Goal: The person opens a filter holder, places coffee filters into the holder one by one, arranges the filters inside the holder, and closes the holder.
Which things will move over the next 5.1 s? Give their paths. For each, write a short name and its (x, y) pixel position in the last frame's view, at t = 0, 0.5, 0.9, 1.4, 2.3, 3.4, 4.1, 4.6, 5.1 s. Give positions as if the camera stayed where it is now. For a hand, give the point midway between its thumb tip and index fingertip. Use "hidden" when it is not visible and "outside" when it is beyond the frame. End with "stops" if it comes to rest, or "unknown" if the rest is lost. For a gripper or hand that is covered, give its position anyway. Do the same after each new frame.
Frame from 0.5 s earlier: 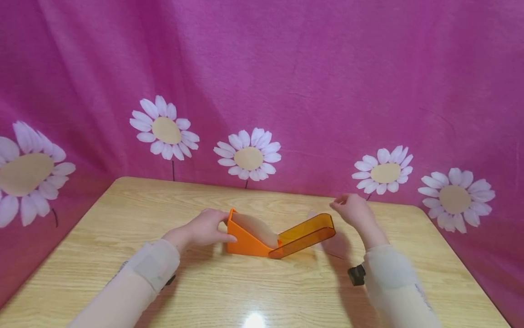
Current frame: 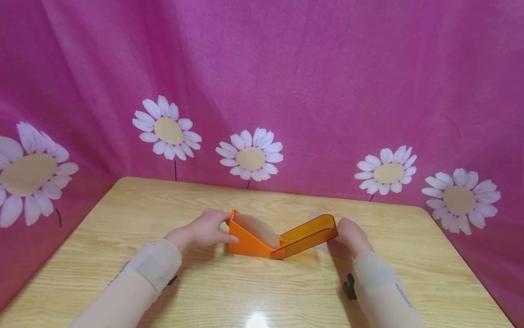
brown paper coffee filter: (331, 240) (330, 233) (338, 229) (350, 226) (360, 206) (347, 189) (311, 196) (286, 205) (271, 217)
right hand: (336, 230) (338, 229) (346, 229) (354, 227) (365, 204) (354, 189) (321, 197) (298, 207) (289, 213)

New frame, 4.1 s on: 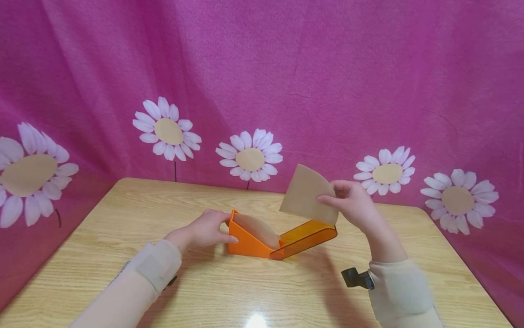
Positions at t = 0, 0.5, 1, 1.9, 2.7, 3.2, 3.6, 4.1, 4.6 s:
brown paper coffee filter: (310, 196) (286, 206) (270, 218) (256, 228) stops
right hand: (321, 198) (297, 207) (288, 214) (269, 229) (267, 231) (308, 225) (316, 223) (295, 211) (268, 227)

